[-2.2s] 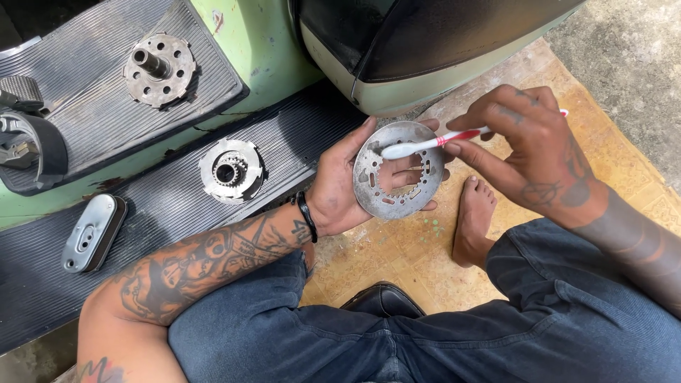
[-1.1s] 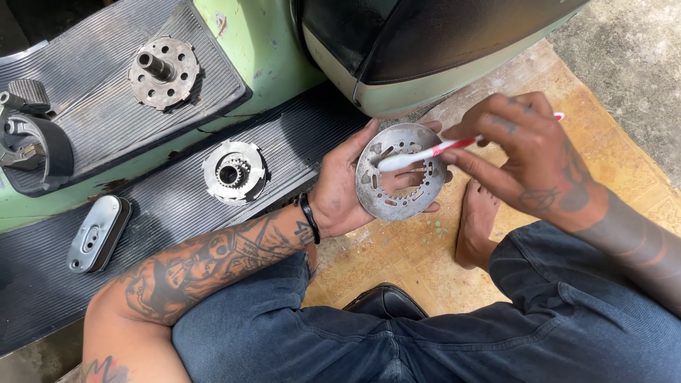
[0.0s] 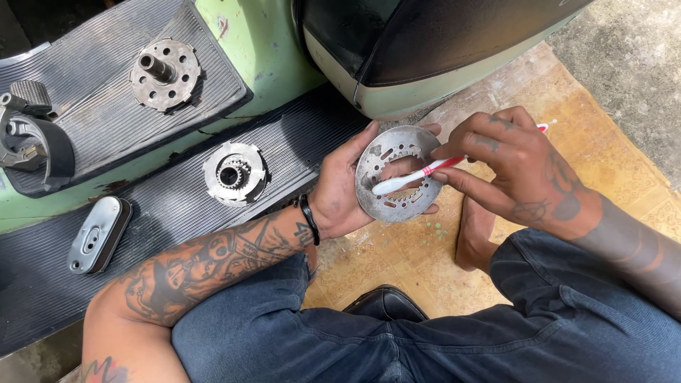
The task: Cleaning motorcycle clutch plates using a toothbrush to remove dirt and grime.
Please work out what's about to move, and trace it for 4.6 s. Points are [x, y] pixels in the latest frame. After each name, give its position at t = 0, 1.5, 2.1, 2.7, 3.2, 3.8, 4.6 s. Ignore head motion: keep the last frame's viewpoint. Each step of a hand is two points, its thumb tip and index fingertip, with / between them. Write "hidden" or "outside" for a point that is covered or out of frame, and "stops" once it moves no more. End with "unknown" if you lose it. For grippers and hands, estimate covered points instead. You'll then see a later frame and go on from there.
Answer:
red and white toothbrush: [460, 159] [461, 155] [464, 153] [463, 155] [478, 134] [475, 135] [470, 144]
right hand: [441, 178]/[442, 160] [441, 175]/[442, 156] [442, 172]/[444, 154] [440, 176]/[441, 155] [450, 158]/[450, 141] [447, 164]/[447, 142] [448, 165]/[451, 147]

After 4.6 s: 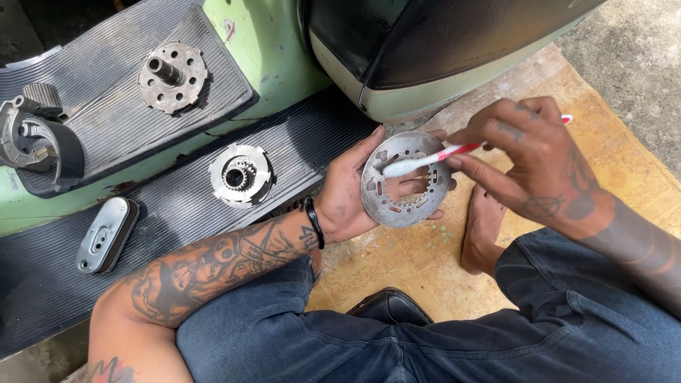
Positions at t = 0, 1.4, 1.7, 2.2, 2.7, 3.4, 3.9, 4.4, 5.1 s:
red and white toothbrush: [475, 147] [469, 153] [471, 153] [468, 158] [477, 145] [465, 162] [479, 146] [484, 136] [471, 152]
right hand: [453, 168]/[455, 149] [445, 173]/[443, 149] [447, 171]/[447, 151] [445, 177]/[448, 158] [449, 169]/[452, 151] [443, 181]/[447, 164] [450, 166]/[454, 146] [454, 157]/[460, 143] [448, 166]/[450, 150]

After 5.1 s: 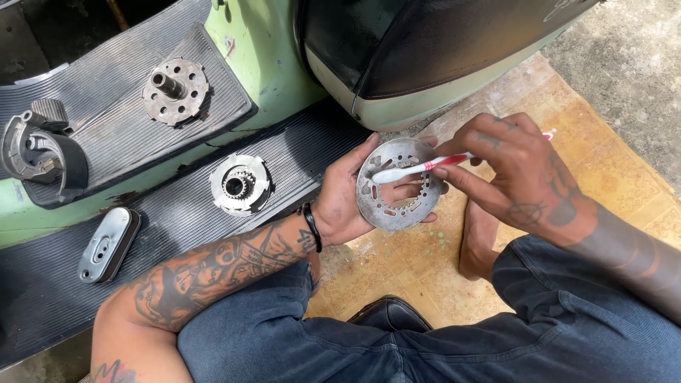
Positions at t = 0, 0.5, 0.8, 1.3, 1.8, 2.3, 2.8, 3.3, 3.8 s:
red and white toothbrush: [463, 157] [471, 151] [472, 151] [475, 143] [460, 164] [469, 152] [467, 152] [457, 169] [472, 147]
right hand: [441, 172]/[442, 156] [444, 173]/[449, 156] [444, 172]/[447, 156] [447, 165]/[451, 152] [437, 184]/[437, 165] [443, 175]/[445, 158] [442, 175]/[445, 160] [437, 187]/[440, 171] [445, 173]/[444, 160]

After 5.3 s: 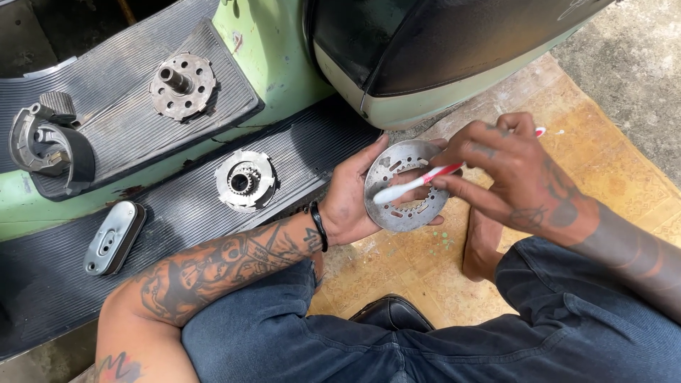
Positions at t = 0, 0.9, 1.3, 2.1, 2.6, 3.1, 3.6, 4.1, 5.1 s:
red and white toothbrush: [459, 166] [467, 163] [458, 169] [463, 161] [465, 162] [474, 151] [462, 167] [463, 161] [467, 154]
right hand: [440, 186]/[435, 163] [444, 187]/[443, 168] [442, 188]/[442, 171] [445, 185]/[438, 164] [447, 184]/[441, 163] [445, 173]/[442, 154] [442, 186]/[437, 165] [443, 183]/[435, 162] [449, 177]/[443, 158]

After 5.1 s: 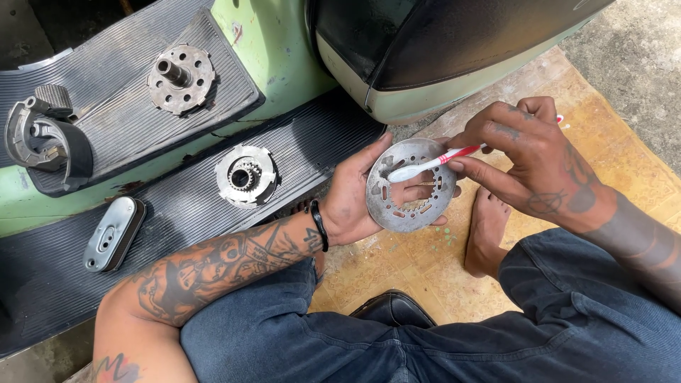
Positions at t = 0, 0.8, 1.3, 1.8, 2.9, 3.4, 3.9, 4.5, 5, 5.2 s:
red and white toothbrush: [473, 149] [472, 161] [489, 136] [470, 160] [488, 137] [472, 160] [490, 136] [485, 144] [482, 151] [492, 137]
left hand: [387, 134]/[443, 146] [384, 133]/[441, 145] [382, 134]/[439, 145] [382, 136]/[439, 146] [383, 135]/[441, 148] [385, 137]/[442, 150] [385, 137]/[442, 151] [388, 139]/[445, 154] [389, 143]/[443, 158] [392, 144]/[446, 160]
right hand: [454, 173]/[448, 153] [450, 180]/[448, 162] [457, 163]/[460, 144] [447, 177]/[445, 157] [458, 162]/[458, 145] [448, 179]/[448, 160] [461, 160]/[464, 143] [459, 164]/[460, 147] [456, 173]/[456, 154] [462, 162]/[463, 144]

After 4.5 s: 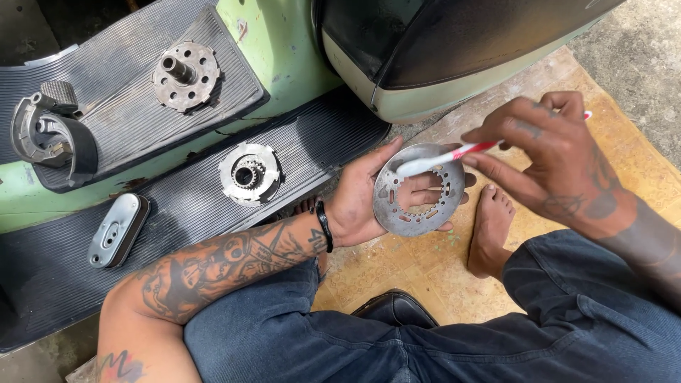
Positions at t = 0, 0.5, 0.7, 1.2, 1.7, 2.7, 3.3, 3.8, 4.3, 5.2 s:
red and white toothbrush: [493, 145] [489, 152] [500, 138] [484, 158] [492, 148] [485, 156] [483, 155] [496, 143] [483, 158] [491, 149]
right hand: [465, 164]/[467, 147] [463, 174]/[463, 155] [469, 163]/[470, 145] [460, 178]/[460, 159] [465, 169]/[465, 152] [462, 176]/[462, 158] [460, 176]/[459, 157] [468, 166]/[470, 148] [460, 177]/[459, 159] [467, 169]/[466, 152]

